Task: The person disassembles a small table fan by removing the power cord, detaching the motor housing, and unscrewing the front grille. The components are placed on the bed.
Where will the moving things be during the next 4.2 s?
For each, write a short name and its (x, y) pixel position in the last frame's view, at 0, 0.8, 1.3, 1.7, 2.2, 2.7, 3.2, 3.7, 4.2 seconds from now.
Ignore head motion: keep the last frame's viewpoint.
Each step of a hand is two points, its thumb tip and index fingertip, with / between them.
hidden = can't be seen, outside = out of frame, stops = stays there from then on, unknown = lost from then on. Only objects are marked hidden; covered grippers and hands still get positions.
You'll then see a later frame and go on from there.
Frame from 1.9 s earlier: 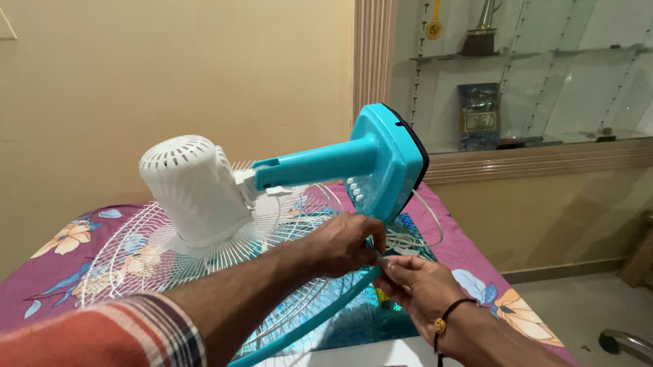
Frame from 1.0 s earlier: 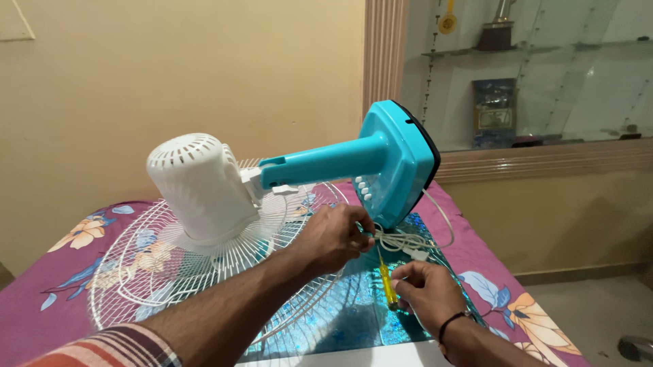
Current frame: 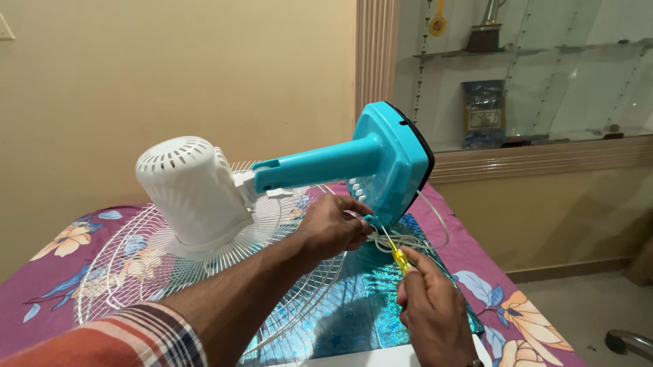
teal plastic grille ring: (371, 221) (368, 217) (334, 202) (332, 204) (329, 196) (324, 196) (325, 192) stops
yellow screwdriver: (400, 259) (390, 252) (393, 284) (368, 276) (380, 275) stops
left hand: (365, 224)/(368, 215) (358, 220)/(362, 211) (331, 209)/(335, 201) (327, 219)/(331, 210) (325, 214)/(326, 207) (325, 210)/(326, 202) (326, 208)/(324, 200) stops
right hand: (409, 267)/(400, 252) (395, 257)/(396, 249) (398, 289)/(403, 285) (376, 281)/(379, 262) (362, 236)/(357, 222) (361, 242)/(358, 239) (364, 237)/(363, 234) (442, 261)/(440, 258) (437, 292)/(442, 288)

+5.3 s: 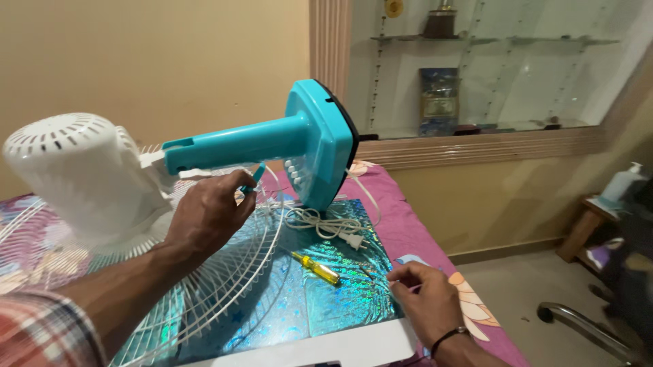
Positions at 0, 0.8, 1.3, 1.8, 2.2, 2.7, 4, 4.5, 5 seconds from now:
teal plastic grille ring: (256, 177) (313, 227) (329, 251) (318, 258) (159, 302) (151, 283) (28, 89) outside outside
left hand: (255, 194)/(250, 184) (304, 282)/(315, 252) (15, 331)/outside outside outside outside outside outside outside
right hand: (394, 284)/(392, 278) (326, 234)/(329, 241) (326, 272)/(329, 263) (320, 285)/(329, 263) (323, 277)/(331, 260) (307, 272)/(316, 259) (293, 227)/(295, 220) (273, 183)/(277, 174) (261, 159)/(273, 145)

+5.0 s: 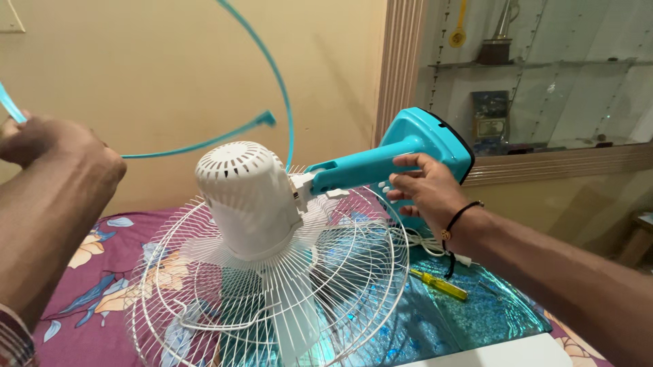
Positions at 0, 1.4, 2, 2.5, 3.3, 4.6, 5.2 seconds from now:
teal plastic grille ring: (148, 71) (319, 82) (457, 107) (421, 117) (425, 137) (378, 160) (431, 187)
left hand: (21, 107)/(40, 103) (93, 30)/(101, 25) (257, 6)/(265, 2) (247, 117)/(258, 112) (232, 141)/(251, 135) (250, 150)/(265, 126) (280, 142)/(273, 116)
right hand: (392, 178)/(395, 166) (427, 114)/(438, 103) (507, 93)/(501, 90) (474, 124)/(465, 127) (539, 89)/(538, 79) (516, 189)/(511, 180) (582, 224)/(583, 207)

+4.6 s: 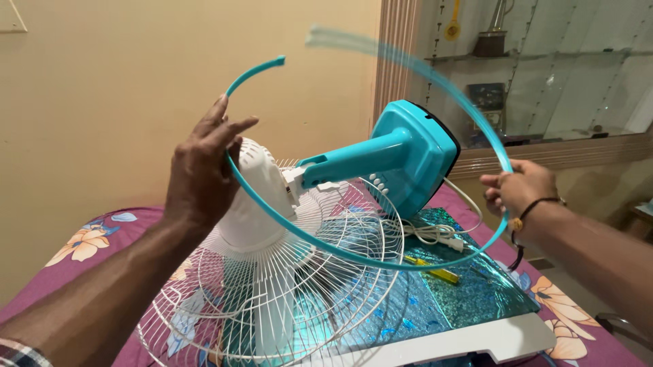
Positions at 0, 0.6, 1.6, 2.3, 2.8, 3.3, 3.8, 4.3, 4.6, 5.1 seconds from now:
teal and white table fan: (305, 191) (305, 191) (305, 191) (305, 191) (305, 191) (305, 191) (305, 191) (305, 191) (305, 191) (331, 188)
teal plastic grille ring: (367, 151) (417, 176) (143, 276) outside outside outside (120, 289) stops
left hand: (240, 141)/(253, 118) (268, 133)/(262, 109) outside outside outside outside outside (88, 303)/(93, 281) (177, 185)/(176, 168) (282, 168)/(251, 141)
right hand: (503, 178)/(498, 169) (564, 210)/(565, 194) (288, 223)/(296, 206) outside/(175, 351) outside outside outside (382, 365)/(375, 363) (469, 301)/(462, 303) (498, 276)/(491, 271)

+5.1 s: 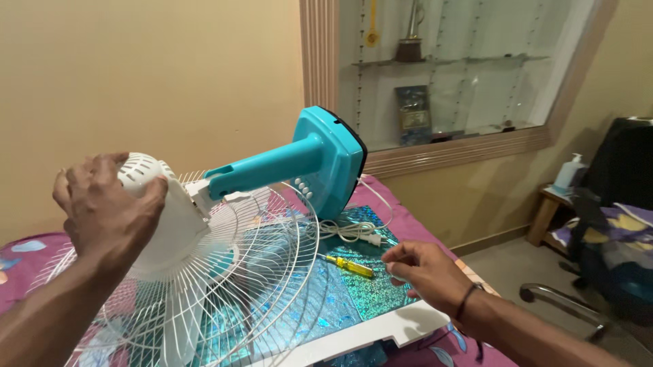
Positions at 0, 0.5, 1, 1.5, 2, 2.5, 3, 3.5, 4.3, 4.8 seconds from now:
teal and white table fan: (212, 203) (204, 193) (205, 216) (224, 204) (219, 206) (220, 202) (198, 202) stops
yellow screwdriver: (348, 265) (340, 253) (345, 285) (360, 279) (366, 219) (378, 191) (367, 160) (351, 160) (366, 166) (371, 172)
left hand: (161, 186)/(121, 159) (144, 231)/(88, 212) (47, 334)/outside (57, 324)/(74, 321) (47, 312)/(44, 341) (31, 314)/outside (80, 204)/(28, 210) (153, 206)/(55, 186) (152, 202)/(76, 179) (153, 205)/(64, 179)
right hand: (390, 268)/(387, 265) (355, 266)/(340, 245) (356, 295)/(361, 286) (359, 277)/(362, 278) (350, 231)/(353, 231) (363, 205)/(365, 205) (352, 168)/(357, 156) (330, 172)/(350, 163) (344, 179)/(368, 172) (355, 179)/(384, 164)

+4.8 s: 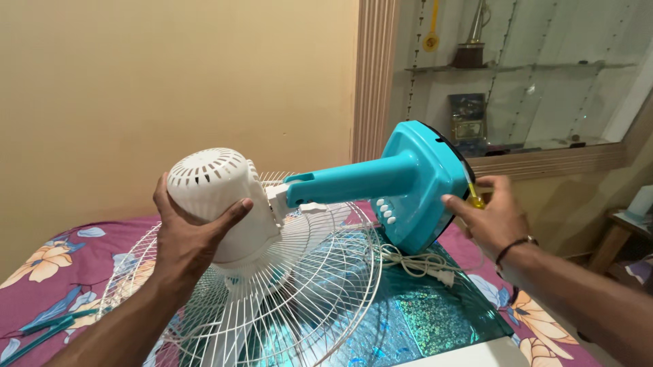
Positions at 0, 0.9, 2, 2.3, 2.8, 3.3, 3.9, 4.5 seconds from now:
yellow screwdriver: (474, 196) (413, 298) (408, 323) stops
left hand: (245, 210)/(163, 176) (248, 241)/(240, 226) (237, 204)/(179, 171) (254, 194)/(199, 147) (253, 186)/(222, 153) stops
right hand: (446, 200)/(478, 186) (412, 313)/(422, 292) (302, 225)/(334, 220) (299, 221)/(332, 220) (303, 210)/(328, 220) (306, 201)/(328, 222) (316, 207)/(311, 218) (311, 208)/(309, 218)

